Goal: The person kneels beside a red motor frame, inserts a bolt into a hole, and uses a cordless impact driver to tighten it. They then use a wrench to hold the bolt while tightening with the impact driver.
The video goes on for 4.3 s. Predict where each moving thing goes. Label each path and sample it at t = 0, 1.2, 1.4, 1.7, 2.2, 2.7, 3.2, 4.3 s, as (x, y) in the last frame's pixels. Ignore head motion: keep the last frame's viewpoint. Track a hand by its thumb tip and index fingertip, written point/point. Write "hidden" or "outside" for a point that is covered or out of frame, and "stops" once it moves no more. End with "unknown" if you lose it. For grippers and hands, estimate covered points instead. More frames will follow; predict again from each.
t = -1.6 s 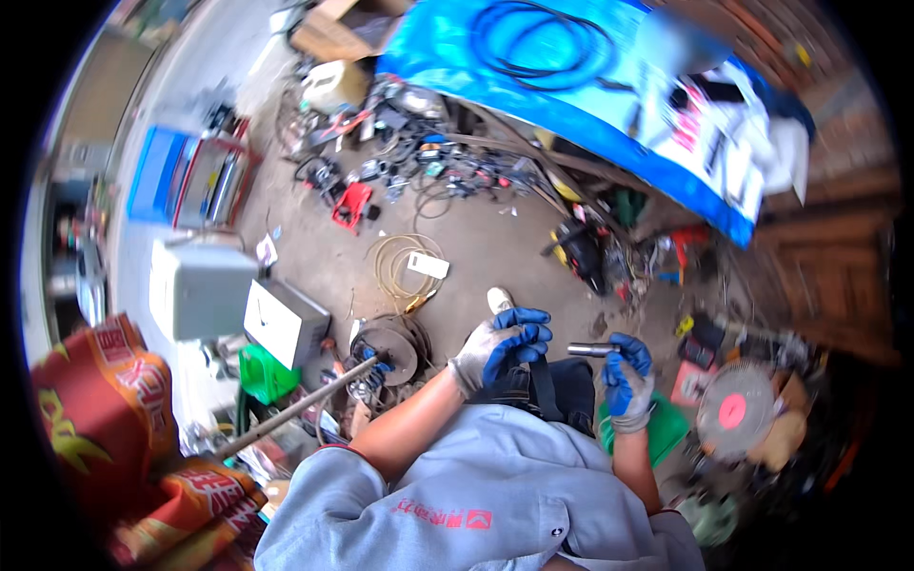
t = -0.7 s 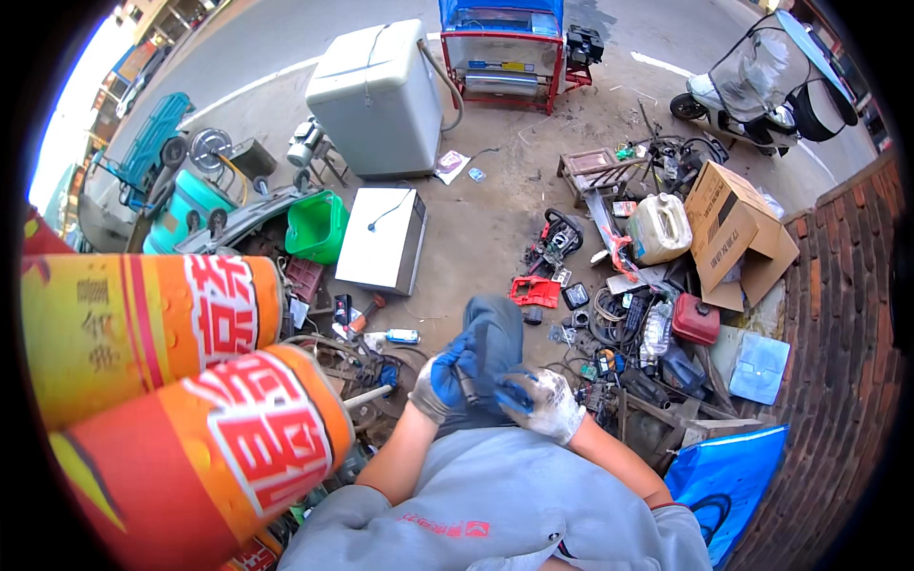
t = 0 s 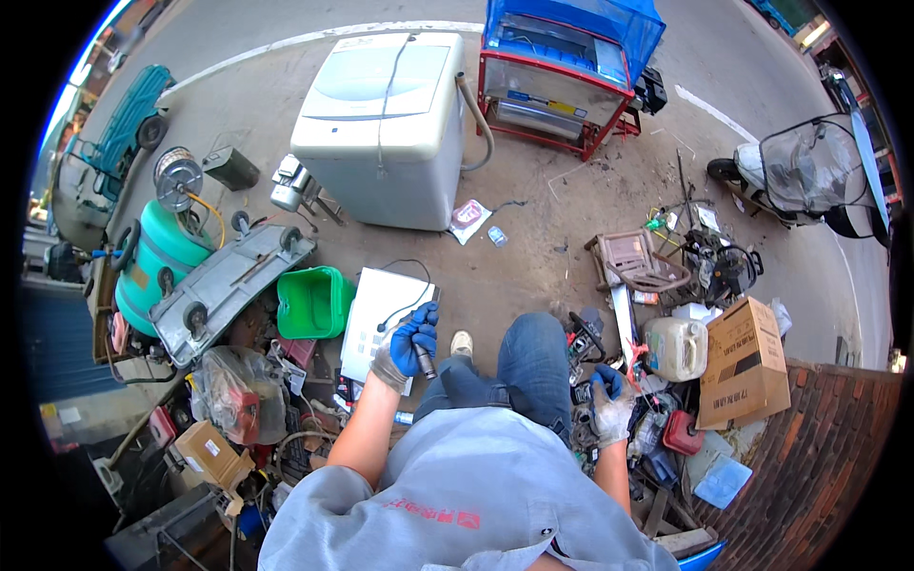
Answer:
dark metal impact socket: (424, 360) (382, 229) (385, 222) (384, 222) (395, 166) (563, 98) (669, 93) hidden
left hand: (418, 310)/(433, 305) (355, 217)/(360, 210) (357, 211)/(362, 203) (357, 212)/(362, 204) (377, 146)/(385, 144) (576, 87)/(580, 94) (684, 95)/(683, 105) (711, 66)/(711, 68)
right hand: (596, 381)/(602, 368) (382, 73)/(383, 73) (375, 63)/(375, 64) (370, 69)/(372, 69) (386, 67)/(389, 68) (588, 99)/(590, 90) (689, 107)/(689, 105) (714, 66)/(712, 66)

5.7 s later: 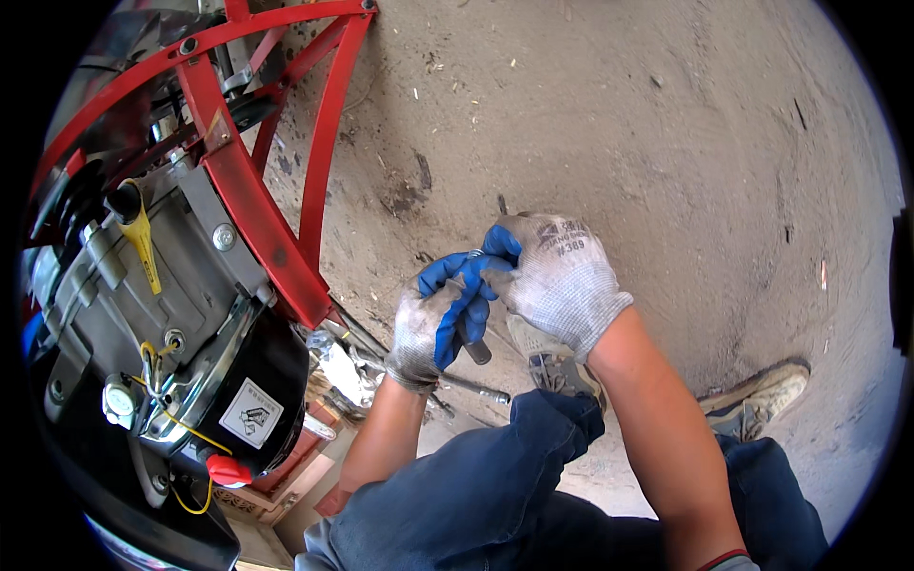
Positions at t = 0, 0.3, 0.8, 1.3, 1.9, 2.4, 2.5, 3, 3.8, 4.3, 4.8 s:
dark metal impact socket: (476, 347) (479, 324) (474, 314) (470, 304) hidden hidden hidden hidden (472, 313) (464, 306) hidden
dark steel bolt: hidden hidden hidden hidden (498, 230) (502, 241) (500, 242) (488, 242) (483, 256) (480, 264) (458, 240)
small silver washer: (474, 256) (459, 228) (458, 224) (473, 219) (488, 229) (489, 236) (490, 236) (494, 249) (492, 260) (491, 268) (462, 246)
left hand: (469, 270)/(484, 264) (452, 239)/(477, 237) (452, 235)/(469, 227) (464, 239)/(477, 227) (479, 256)/(489, 232) (471, 267)/(484, 244) (471, 266)/(484, 243) (468, 284)/(479, 251) (412, 261)/(415, 284) (429, 255)/(440, 254) (393, 249)/(439, 220)
right hand: (499, 270)/(508, 245) (513, 208)/(492, 166) (526, 215)/(508, 181) (514, 245)/(485, 201) (520, 246)/(495, 206) (513, 270)/(507, 222) (516, 274)/(510, 218) (507, 267)/(510, 232) (494, 278)/(507, 264) (489, 294)/(495, 260) (469, 285)/(480, 232)

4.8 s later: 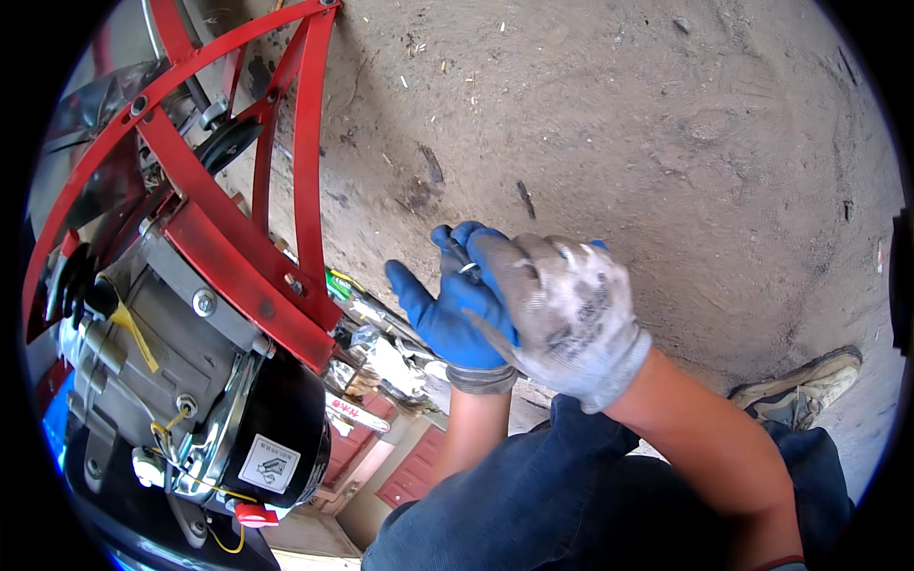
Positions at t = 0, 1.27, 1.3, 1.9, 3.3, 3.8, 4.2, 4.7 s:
dark metal impact socket: hidden (387, 379) (384, 383) (371, 419) (365, 418) (363, 408) (367, 409) (392, 402)
dark steel bolt: (463, 260) (335, 234) (326, 236) (312, 240) (311, 291) (303, 302) hidden hidden
left hand: (396, 271)/(440, 235) (333, 319)/(335, 338) (332, 325)/(335, 339) (328, 349)/(323, 357) (328, 348)/(324, 364) (326, 340)/(326, 355) (330, 342)/(330, 353) (346, 341)/(345, 360)
right hand: (482, 311)/(488, 248) (345, 247)/(345, 249) (339, 245)/(339, 249) (324, 248)/(322, 251) (340, 304)/(330, 274) (330, 332)/(328, 297) (310, 317)/(333, 300) (323, 304)/(344, 287)

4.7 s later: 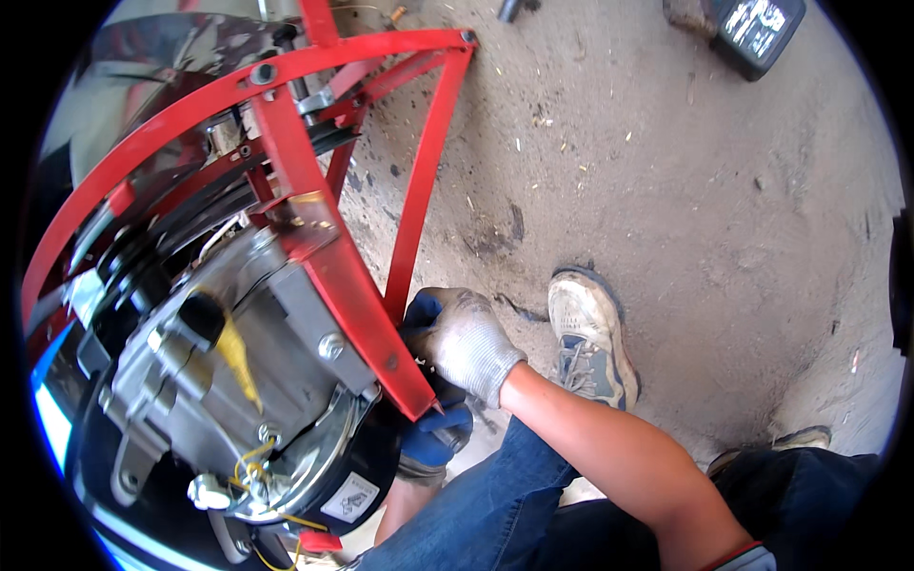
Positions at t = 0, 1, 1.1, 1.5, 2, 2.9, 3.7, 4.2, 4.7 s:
dark metal impact socket: (446, 435) (478, 378) (476, 370) (506, 340) (501, 356) (488, 347) (506, 341) (480, 332) hidden
left hand: (407, 373)/(405, 392) (447, 352)/(455, 330) (439, 346)/(448, 323) (448, 303)/(462, 291) (438, 304)/(446, 293) (415, 289)/(421, 269) (418, 289)/(424, 278) (403, 289)/(401, 274) (370, 276)/(366, 261)
right hand: (396, 338)/(411, 322) (425, 220)/(400, 208) (416, 238)/(402, 234) (440, 214)/(435, 209) (408, 250)/(439, 255) (415, 212)/(439, 203) (382, 306)/(404, 288) (402, 263)/(419, 274) (404, 238)/(416, 244)

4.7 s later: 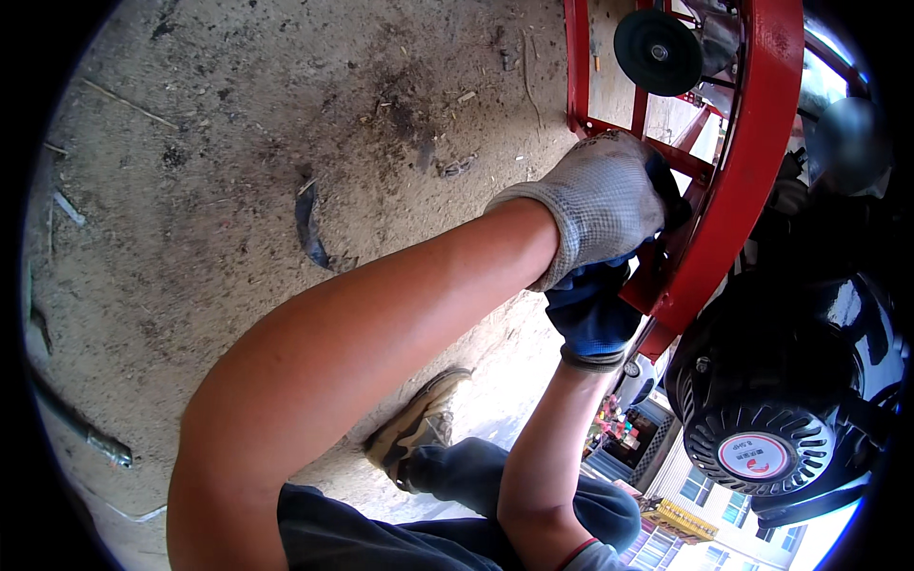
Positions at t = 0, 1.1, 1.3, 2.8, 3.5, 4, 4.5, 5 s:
dark metal impact socket: hidden hidden hidden (463, 284) (537, 253) (533, 252) (529, 251) (525, 251)
left hand: (657, 215)/(660, 214) (641, 243)/(638, 248) (640, 230)/(632, 217) (515, 199)/(547, 196) (648, 189)/(648, 186) (640, 237)/(633, 220) (641, 230)/(637, 223) (638, 234)/(636, 227)
right hand: (642, 248)/(624, 231) (649, 251)/(630, 233) (648, 254)/(628, 238) (645, 256)/(622, 239) (660, 248)/(627, 217) (638, 260)/(601, 222) (644, 244)/(617, 222) (648, 241)/(624, 230)

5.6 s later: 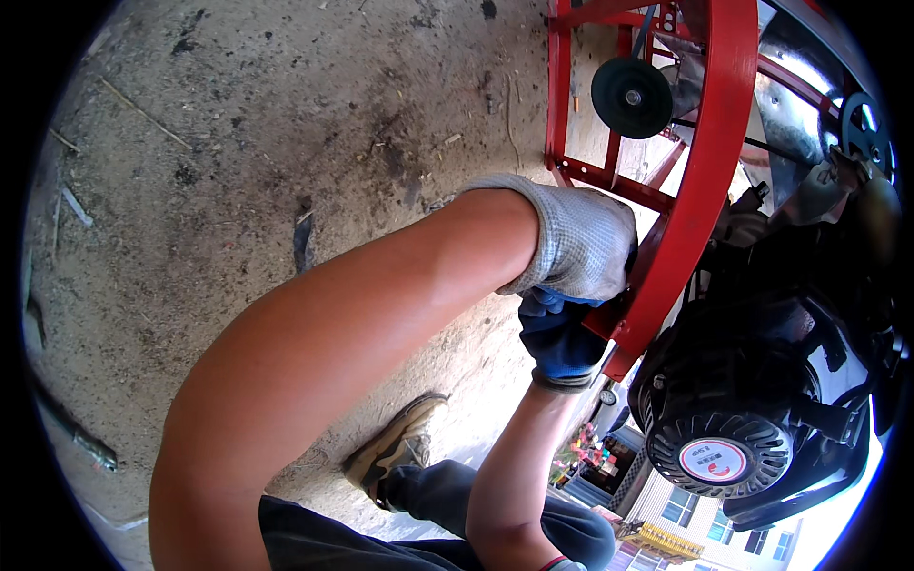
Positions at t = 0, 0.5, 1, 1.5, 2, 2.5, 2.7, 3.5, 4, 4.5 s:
dark metal impact socket: (509, 288) (516, 290) (499, 298) (429, 317) (438, 327) hidden hidden hidden hidden hidden
left hand: (614, 284)/(595, 275) (621, 269)/(599, 264) (617, 258)/(593, 261) (471, 227)/(485, 228) (482, 245)/(478, 250) (572, 235)/(576, 231) (611, 237)/(607, 225) (614, 279)/(622, 265) (624, 282)/(622, 268) (617, 274)/(608, 262)
right hand: (623, 285)/(595, 251) (624, 288)/(605, 276) (616, 281)/(596, 267) (614, 283)/(587, 263) (616, 285)/(586, 264) (616, 282)/(591, 265) (612, 275)/(591, 240) (605, 289)/(587, 261) (600, 290)/(585, 264) (623, 285)/(602, 259)

